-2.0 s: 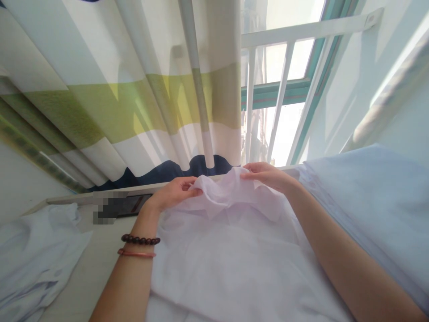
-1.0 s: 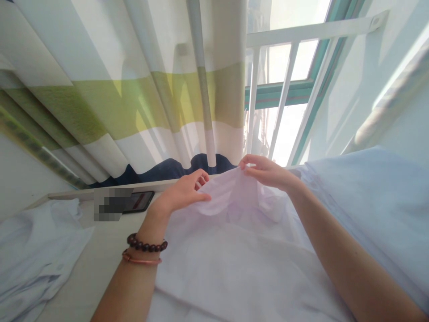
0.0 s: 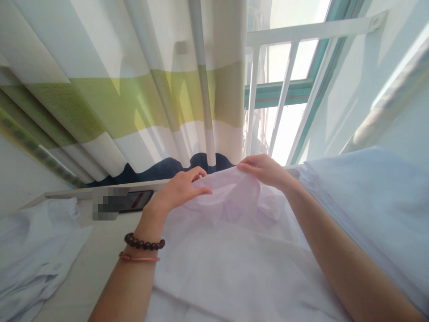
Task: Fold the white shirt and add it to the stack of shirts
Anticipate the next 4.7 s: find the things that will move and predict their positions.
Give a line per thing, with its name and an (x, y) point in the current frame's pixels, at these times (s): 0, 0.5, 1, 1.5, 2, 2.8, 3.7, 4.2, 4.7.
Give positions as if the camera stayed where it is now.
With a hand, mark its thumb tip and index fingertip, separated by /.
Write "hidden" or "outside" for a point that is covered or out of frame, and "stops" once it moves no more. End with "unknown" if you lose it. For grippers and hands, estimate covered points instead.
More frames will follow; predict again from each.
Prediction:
white collared shirt: (236, 255) (237, 256) (235, 255) (235, 254) (234, 247) (233, 240) (229, 245) (238, 262) (240, 270)
left hand: (212, 188)/(207, 182) (208, 181)/(207, 188) (202, 178)/(200, 181) (202, 166)/(197, 168) (206, 172)/(198, 165) (201, 149)/(195, 156) (199, 178)/(192, 159) (210, 270)/(196, 274) (212, 306)/(208, 290)
right hand: (238, 165)/(240, 174) (239, 178)/(240, 181) (241, 161)/(253, 177) (245, 193)/(232, 177) (233, 158)/(233, 159) (239, 163)/(237, 152) (250, 170)/(249, 162) (265, 231)/(271, 227) (272, 232)/(276, 229)

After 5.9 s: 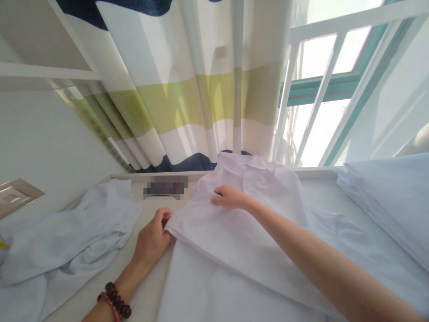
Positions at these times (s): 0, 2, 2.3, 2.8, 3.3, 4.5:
white collared shirt: (241, 243) (247, 231) (247, 229) (246, 226) (247, 215) (252, 237)
left hand: (170, 227)/(171, 218) (227, 158)/(224, 156) (223, 149)/(220, 147) (221, 144)/(220, 143) (220, 135)/(219, 132) (214, 160)/(210, 160)
right hand: (212, 199)/(215, 202) (260, 150)/(262, 158) (260, 152)/(258, 159) (260, 144)/(263, 142) (260, 130)/(263, 134) (282, 157)/(285, 166)

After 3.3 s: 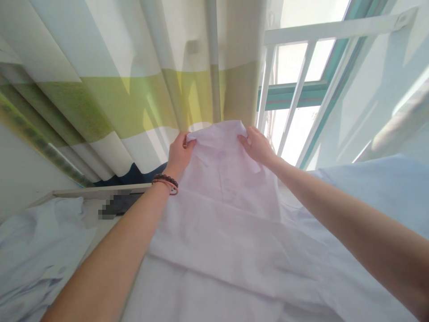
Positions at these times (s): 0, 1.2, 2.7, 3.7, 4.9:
white collared shirt: (228, 234) (233, 264) (252, 310) (238, 262) (242, 267)
left hand: (195, 142)/(195, 139) (186, 174)/(182, 173) (194, 286)/(201, 290) (207, 212)/(206, 197) (211, 238)/(218, 217)
right hand: (240, 137)/(243, 141) (263, 165)/(266, 175) (329, 311)/(304, 283) (256, 207)/(252, 192) (285, 238)/(262, 214)

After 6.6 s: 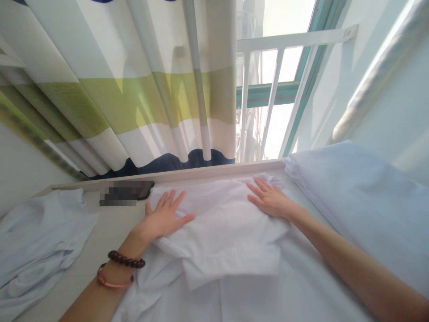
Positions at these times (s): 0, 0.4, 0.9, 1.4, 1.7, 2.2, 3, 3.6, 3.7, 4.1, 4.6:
white collared shirt: (221, 249) (224, 247) (220, 237) (221, 237) (220, 237) (223, 242) (223, 237) (224, 239) (223, 235) stops
left hand: (193, 211)/(184, 192) (196, 205)/(186, 191) (190, 199)/(184, 187) (191, 200)/(183, 187) (191, 200)/(183, 187) (191, 198)/(184, 186) (206, 201)/(202, 189) (199, 209)/(201, 192) (188, 232)/(199, 206) (188, 208)/(194, 211) (179, 192)/(181, 194)
right hand: (248, 195)/(247, 184) (239, 194)/(241, 176) (237, 187)/(238, 178) (241, 184)/(245, 174) (230, 198)/(226, 188) (237, 190)/(237, 178) (244, 184)/(248, 174) (254, 189)/(253, 175) (264, 207)/(251, 188) (262, 201)/(252, 206) (264, 178)/(264, 188)

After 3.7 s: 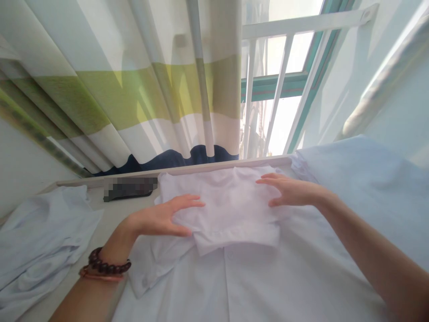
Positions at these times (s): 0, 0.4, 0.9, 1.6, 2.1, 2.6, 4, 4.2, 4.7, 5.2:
white collared shirt: (228, 234) (229, 235) (227, 236) (229, 246) (229, 242) (228, 239) (241, 219) (242, 223) (242, 235) (241, 234)
left hand: (192, 231)/(203, 205) (192, 207)/(197, 209) (182, 191)/(185, 193) (196, 197)/(195, 187) (195, 194)/(183, 183) unknown
right hand: (270, 206)/(256, 186) (269, 200)/(258, 205) (272, 177)/(271, 187) (256, 189)/(254, 179) (259, 176)/(258, 173) (270, 168)/(264, 167) (285, 149)/(278, 151) (299, 181)/(293, 181) (272, 198)/(270, 198) (280, 192)/(274, 170)

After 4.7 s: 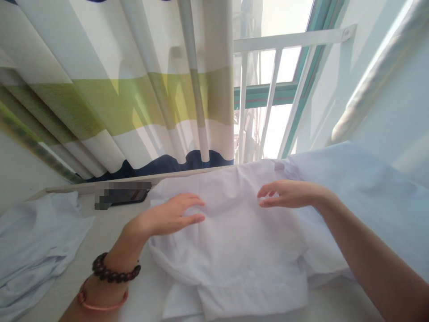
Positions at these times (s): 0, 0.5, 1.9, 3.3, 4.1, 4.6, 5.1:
white collared shirt: (235, 240) (235, 239) (231, 267) (222, 190) (226, 221) (228, 236) (231, 241)
left hand: (200, 217)/(203, 206) (199, 209)/(198, 192) outside (212, 287)/(224, 247) (177, 249)/(196, 240) (171, 198)/(173, 194) (173, 223)/(173, 209)
right hand: (264, 203)/(263, 202) (272, 196)/(267, 175) (302, 262)/(274, 247) (251, 239)/(243, 215) (274, 255)/(265, 231) (291, 193)/(295, 210) (331, 241)/(314, 232)

